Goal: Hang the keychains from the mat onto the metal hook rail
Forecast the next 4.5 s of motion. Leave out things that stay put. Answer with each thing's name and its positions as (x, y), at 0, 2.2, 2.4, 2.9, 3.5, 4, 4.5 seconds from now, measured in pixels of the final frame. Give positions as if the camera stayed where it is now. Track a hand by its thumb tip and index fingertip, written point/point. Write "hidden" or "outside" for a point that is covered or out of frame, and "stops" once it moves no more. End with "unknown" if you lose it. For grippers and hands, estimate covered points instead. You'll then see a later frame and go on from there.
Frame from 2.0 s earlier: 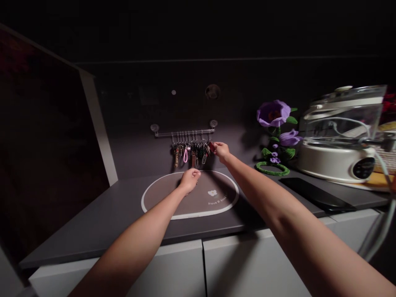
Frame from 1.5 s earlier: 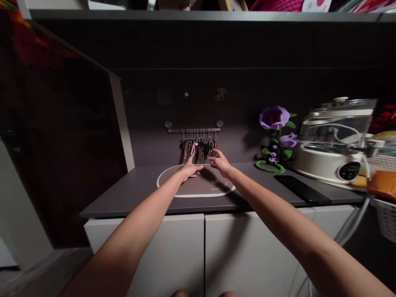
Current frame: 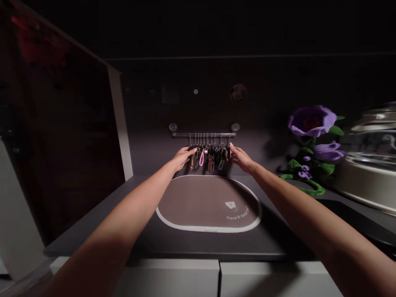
tan patterned strap keychain: (192, 161) hidden (185, 198) stops
pink loop keychain: (202, 158) (192, 191) (177, 198) stops
brown leather fob keychain: (210, 163) (199, 198) stops
black and green fob keychain: (217, 159) (210, 189) (213, 195) stops
left hand: (197, 149)/(193, 148) (188, 172)/(193, 175) (181, 175)/(182, 178) (177, 187)/(178, 177) (169, 176)/(165, 201) (174, 167)/(174, 182) (173, 181)/(175, 182)
right hand: (230, 144)/(227, 149) (212, 167)/(208, 175) (222, 174)/(221, 181) (220, 185)/(219, 182) (225, 176)/(225, 205) (196, 171)/(197, 186) (180, 172)/(180, 170)

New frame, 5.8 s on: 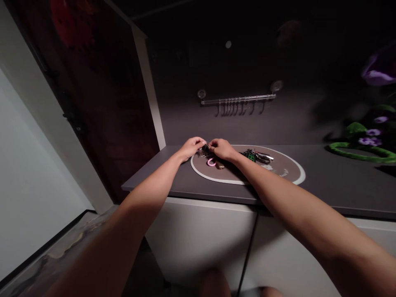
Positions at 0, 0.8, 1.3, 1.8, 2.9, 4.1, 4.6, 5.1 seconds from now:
small black-headed key bunch: (205, 151) (204, 144) (207, 143) (219, 117) stops
left hand: (206, 142)/(206, 144) (205, 137)/(203, 139) (208, 136)/(206, 139) (206, 142)/(207, 145) (204, 143)/(207, 146) (209, 151)/(210, 152) (208, 153)/(207, 154) (206, 148)/(206, 147)
right hand: (210, 148)/(208, 148) (208, 141)/(208, 142) (209, 139)/(211, 140) (222, 113)/(222, 114) (221, 116)/(221, 116) (219, 146)/(217, 146) stops

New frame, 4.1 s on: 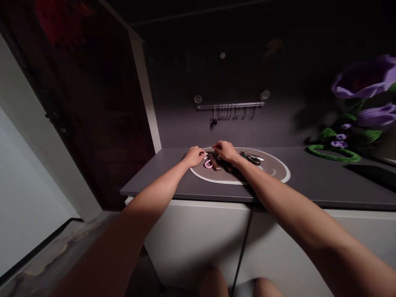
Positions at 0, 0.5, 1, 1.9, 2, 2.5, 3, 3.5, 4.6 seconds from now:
tan patterned strap keychain: (215, 163) (215, 163) (213, 160) (212, 154) (212, 154) (212, 153) (215, 151) (219, 145) (222, 128)
left hand: (206, 154)/(206, 154) (204, 155)/(203, 156) (202, 151)/(203, 150) (205, 143)/(203, 140) (205, 143)/(203, 140) (202, 140)/(201, 139) (207, 144)/(207, 144) (210, 146)/(209, 147) (207, 149)/(207, 152)
right hand: (215, 149)/(213, 149) (214, 149)/(212, 150) (213, 149)/(211, 149) (208, 145)/(208, 145) (209, 144)/(208, 145) (210, 142)/(209, 143) (211, 138)/(212, 138) (218, 131)/(219, 134) (221, 116)/(222, 117)

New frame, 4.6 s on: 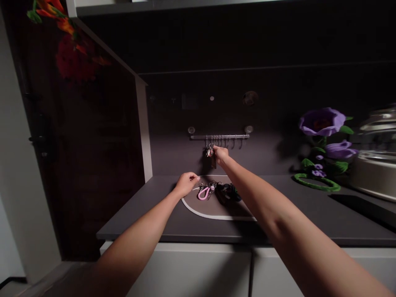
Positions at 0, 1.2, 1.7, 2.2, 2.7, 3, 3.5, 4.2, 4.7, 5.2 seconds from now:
silver key bunch: (199, 187) (199, 187) (199, 187) (198, 186) (201, 181) (203, 178) (205, 178) (214, 170) (214, 151) (213, 150)
left hand: (199, 177)/(199, 181) (198, 179)/(202, 178) (199, 183)/(205, 182) (200, 180)/(202, 182) (201, 172)/(203, 173) (202, 168)/(203, 169) (206, 168)/(204, 168) (206, 171)/(207, 172) (206, 174)/(207, 179) (206, 174)/(207, 179)
right hand: (212, 146)/(213, 147) (212, 166)/(212, 162) (209, 179)/(207, 177) (208, 180)/(206, 180) (206, 181)/(205, 179) (205, 174)/(204, 173) (205, 172)/(206, 172) (215, 164)/(216, 165) (218, 145)/(220, 146) (216, 144)/(216, 145)

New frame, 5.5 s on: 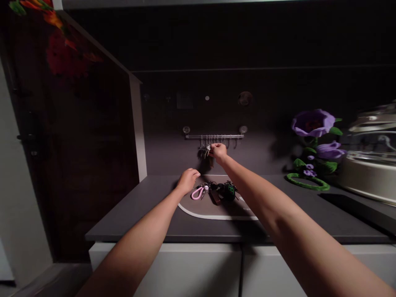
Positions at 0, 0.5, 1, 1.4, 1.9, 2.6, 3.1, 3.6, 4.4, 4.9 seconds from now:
small dark key ring: hidden hidden hidden hidden hidden (197, 183) (197, 178) (199, 178) (203, 174) (210, 165)
left hand: (198, 173)/(200, 178) (195, 172)/(198, 177) (197, 174)/(200, 174) (199, 180)/(203, 180) (198, 183)/(201, 184) (196, 177)/(196, 178) (196, 171)/(196, 171) (199, 171)/(198, 171) (200, 170)/(200, 170) (207, 181)/(207, 180)
right hand: (211, 146)/(211, 145) (212, 148)/(212, 149) (210, 154)/(212, 154) (206, 173)/(205, 174) (204, 180)/(202, 180) (204, 181)/(201, 180) (202, 179)/(200, 176) (201, 172)/(200, 173) (205, 169)/(204, 170) (211, 161)/(211, 163)

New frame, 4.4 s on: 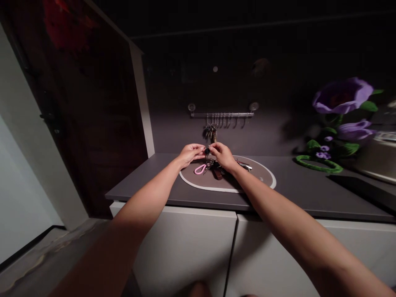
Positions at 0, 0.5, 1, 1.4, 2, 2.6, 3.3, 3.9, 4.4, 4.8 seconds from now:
small dark key ring: (207, 152) (215, 143) (220, 129) (220, 128) (220, 131) (220, 132) (217, 129) stops
pink loop keychain: (200, 169) (200, 169) (200, 169) (200, 169) (200, 169) (200, 169) (200, 169) (201, 169) (200, 165) (201, 160)
left hand: (205, 148)/(205, 148) (211, 159)/(211, 158) (210, 160)/(211, 160) (209, 158)/(211, 158) (209, 158)/(210, 158) (208, 158)/(210, 158) (208, 162)/(211, 161) (209, 164)/(210, 164) (209, 156)/(208, 157) (206, 149)/(208, 149)
right hand: (210, 147)/(209, 149) (217, 139)/(216, 141) (222, 123)/(221, 124) (221, 122)/(220, 122) (221, 126)/(220, 127) (221, 130)/(219, 130) (216, 153)/(214, 151) (214, 158)/(211, 158) (215, 158)/(211, 158) (213, 154)/(211, 155)

